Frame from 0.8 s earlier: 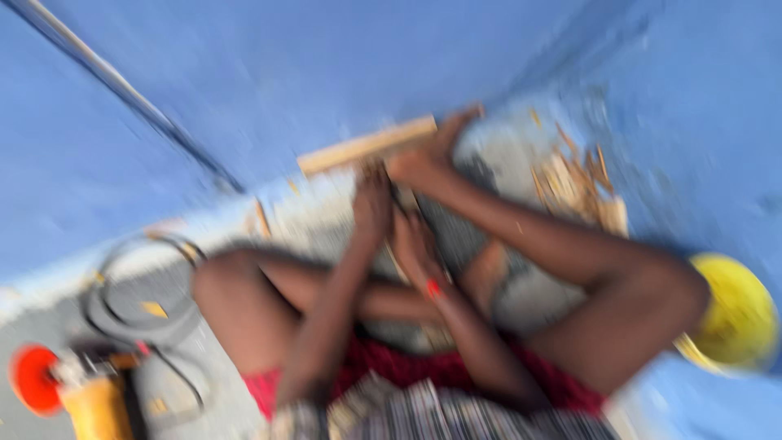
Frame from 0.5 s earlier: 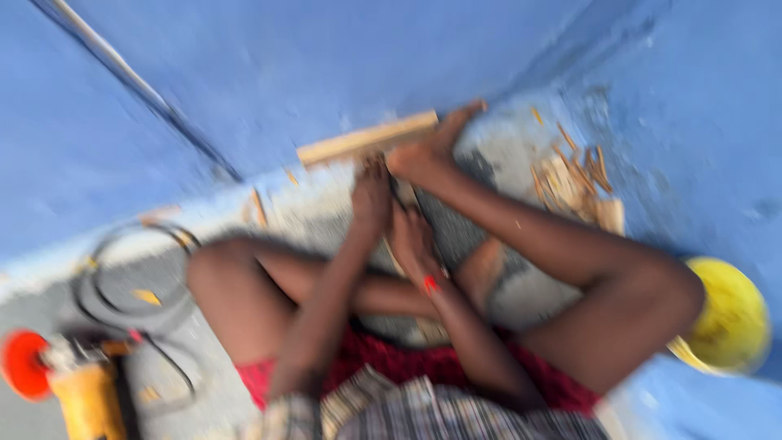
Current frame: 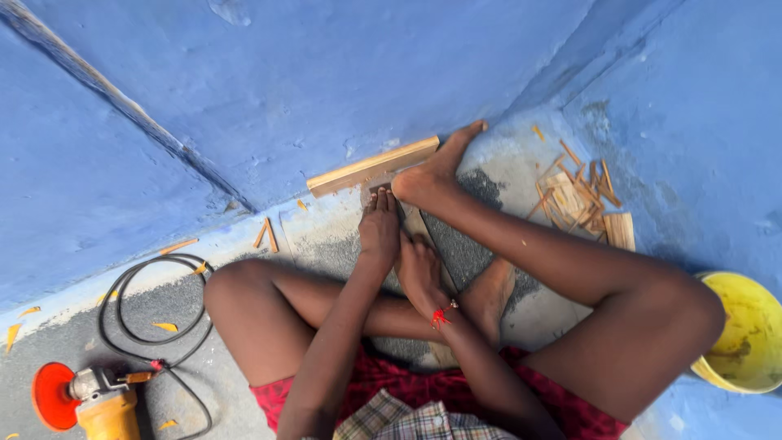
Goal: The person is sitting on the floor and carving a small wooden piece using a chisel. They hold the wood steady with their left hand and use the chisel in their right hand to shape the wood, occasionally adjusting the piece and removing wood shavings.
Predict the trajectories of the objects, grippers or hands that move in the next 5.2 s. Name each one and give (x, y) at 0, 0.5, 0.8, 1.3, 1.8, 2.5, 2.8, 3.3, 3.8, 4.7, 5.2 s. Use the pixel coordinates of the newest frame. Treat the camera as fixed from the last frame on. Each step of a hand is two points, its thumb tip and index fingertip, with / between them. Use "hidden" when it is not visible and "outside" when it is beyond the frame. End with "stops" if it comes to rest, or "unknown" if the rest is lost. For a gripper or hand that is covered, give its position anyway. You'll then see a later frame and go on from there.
wide flat metal chisel: (392, 220) (391, 213) (390, 208) (391, 219) (394, 216) (395, 212) (395, 215) (393, 210) (391, 205) (405, 234) (408, 254)
left hand: (384, 207)/(381, 177) (386, 219)/(384, 191) (386, 218)/(381, 186) (387, 210)/(382, 181) (392, 220)/(385, 190) (387, 210)/(385, 182) (388, 223)/(385, 194) (390, 207)/(385, 179) (387, 203)/(380, 177) (399, 231)/(396, 203) (404, 246)/(399, 219)
right hand: (400, 251)/(397, 223) (402, 246)/(400, 228) (403, 242)/(399, 227) (399, 251)/(399, 226) (402, 249)/(400, 230) (402, 246)/(402, 224) (403, 252)/(402, 231) (403, 252)/(403, 229) (396, 242)/(399, 214) (415, 268)/(415, 244) (422, 281)/(420, 266)

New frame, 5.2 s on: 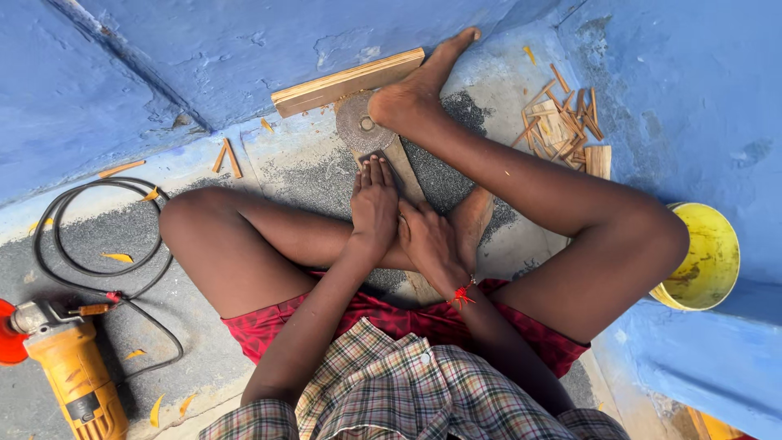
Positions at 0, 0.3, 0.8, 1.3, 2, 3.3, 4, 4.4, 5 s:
wide flat metal chisel: (387, 193) (387, 178) (396, 198) (390, 204) (391, 207) (448, 284) (439, 321) (435, 325) (424, 331)
left hand: (382, 185)/(377, 156) (382, 179)/(380, 149) (392, 194)/(391, 162) (389, 193)/(386, 163) (388, 196)/(388, 166) (420, 291)/(440, 234) (420, 304)/(445, 304) (406, 311)/(436, 319) (383, 309)/(400, 306)
right hand: (402, 220)/(399, 205) (401, 210)/(398, 194) (410, 229)/(408, 205) (405, 234)/(402, 212) (405, 236)/(405, 213) (480, 332)/(457, 370) (466, 362)/(442, 375) (458, 371)/(434, 369) (436, 384)/(416, 367)

